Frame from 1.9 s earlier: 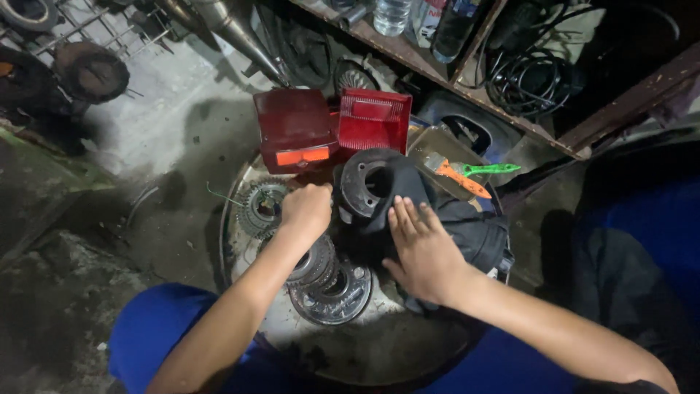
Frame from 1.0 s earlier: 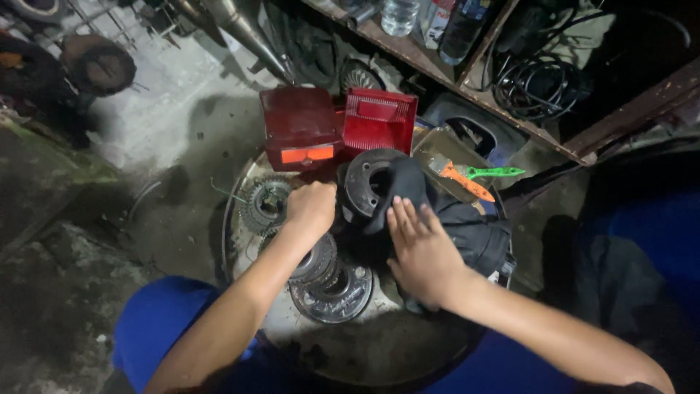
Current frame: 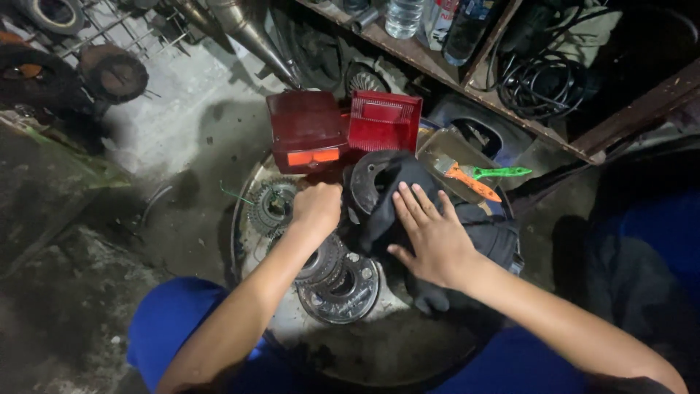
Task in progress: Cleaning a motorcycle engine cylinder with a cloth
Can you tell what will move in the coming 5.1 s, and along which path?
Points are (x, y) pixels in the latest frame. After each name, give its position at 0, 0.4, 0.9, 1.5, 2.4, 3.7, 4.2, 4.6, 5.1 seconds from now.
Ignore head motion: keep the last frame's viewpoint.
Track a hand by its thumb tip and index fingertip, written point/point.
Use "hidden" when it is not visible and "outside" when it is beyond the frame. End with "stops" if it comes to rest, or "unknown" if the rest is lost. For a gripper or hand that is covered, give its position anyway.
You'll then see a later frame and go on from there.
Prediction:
right hand: (391, 252)/(397, 196) (378, 277)/(386, 217) (382, 252)/(393, 201) (396, 242)/(400, 198) (392, 255)/(399, 198) (398, 249)/(401, 196) (394, 262)/(391, 210) (402, 249)/(399, 202) (400, 260)/(401, 209)

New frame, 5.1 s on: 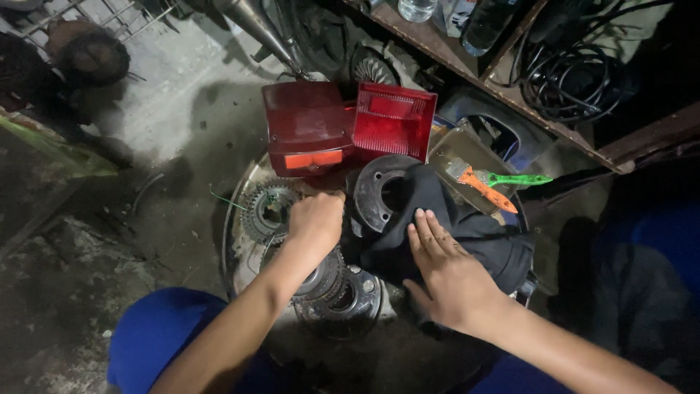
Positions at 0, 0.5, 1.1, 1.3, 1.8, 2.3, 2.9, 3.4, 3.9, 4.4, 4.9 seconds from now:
dark grey cloth: (450, 239) (449, 242) (448, 239) (448, 241) (447, 240) (447, 242) (446, 244) stops
right hand: (405, 284)/(409, 228) (411, 276)/(416, 221) (413, 275)/(413, 220) (415, 269)/(412, 217) (411, 280)/(406, 223) (424, 265)/(418, 209) (416, 280)/(412, 220) (424, 276)/(408, 219) (434, 278)/(415, 219) (423, 289)/(407, 232) (422, 272)/(413, 218)

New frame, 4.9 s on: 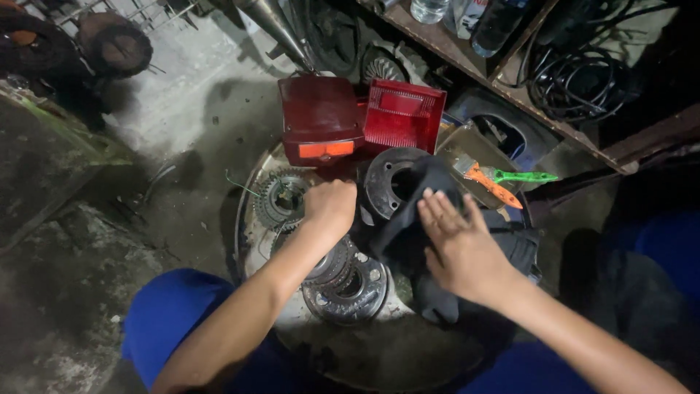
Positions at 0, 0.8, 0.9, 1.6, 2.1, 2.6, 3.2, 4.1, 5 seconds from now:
right hand: (429, 257)/(422, 204) (419, 265)/(415, 214) (419, 266)/(412, 214) (432, 260)/(429, 207) (432, 266)/(431, 207) (427, 275)/(421, 222) (426, 275)/(421, 218) (426, 267)/(425, 210) (430, 259)/(425, 205)

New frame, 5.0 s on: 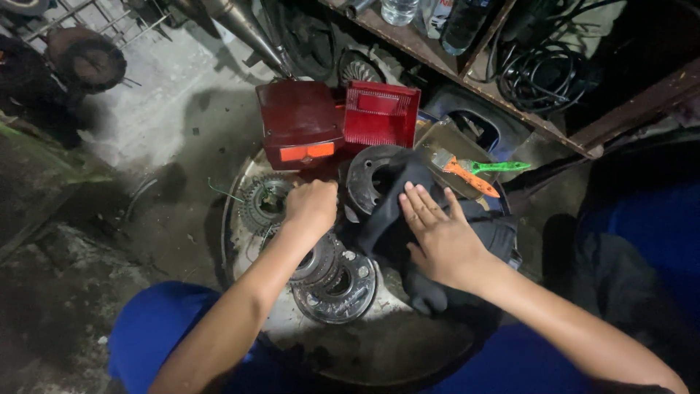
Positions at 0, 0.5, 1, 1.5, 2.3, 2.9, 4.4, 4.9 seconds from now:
right hand: (413, 251)/(405, 199) (403, 265)/(400, 210) (404, 267)/(396, 213) (412, 256)/(408, 201) (430, 244)/(402, 197) (419, 256)/(391, 210) (415, 249)/(392, 205) (411, 255)/(389, 211)

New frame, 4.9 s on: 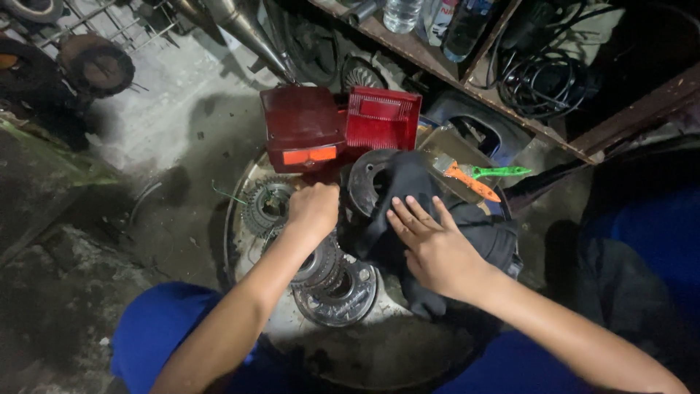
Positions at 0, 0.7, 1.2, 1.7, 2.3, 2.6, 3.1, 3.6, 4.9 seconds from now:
right hand: (412, 258)/(390, 214) (414, 250)/(394, 203) (398, 267)/(386, 213) (398, 264)/(390, 209) (395, 271)/(385, 216) (393, 270)/(385, 215) (402, 253)/(396, 203) (392, 274)/(385, 220) (396, 265)/(394, 212)

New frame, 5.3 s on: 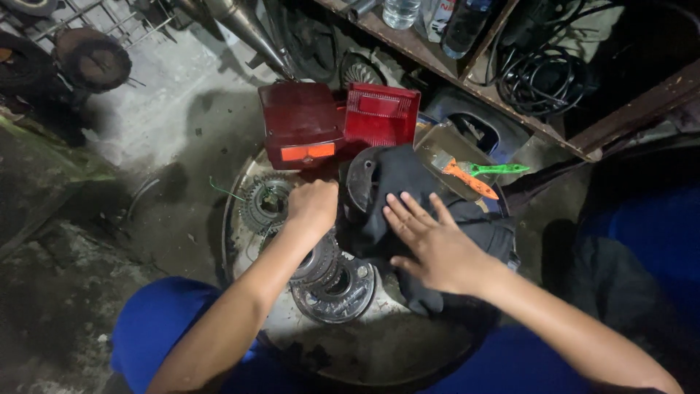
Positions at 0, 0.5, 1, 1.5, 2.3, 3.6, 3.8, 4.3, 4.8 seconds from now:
right hand: (393, 267)/(385, 210) (394, 271)/(397, 210) (409, 258)/(407, 202) (404, 265)/(392, 217) (407, 252)/(402, 209) (415, 240)/(406, 198) (396, 271)/(389, 222) (410, 246)/(408, 199) (398, 262)/(408, 209)

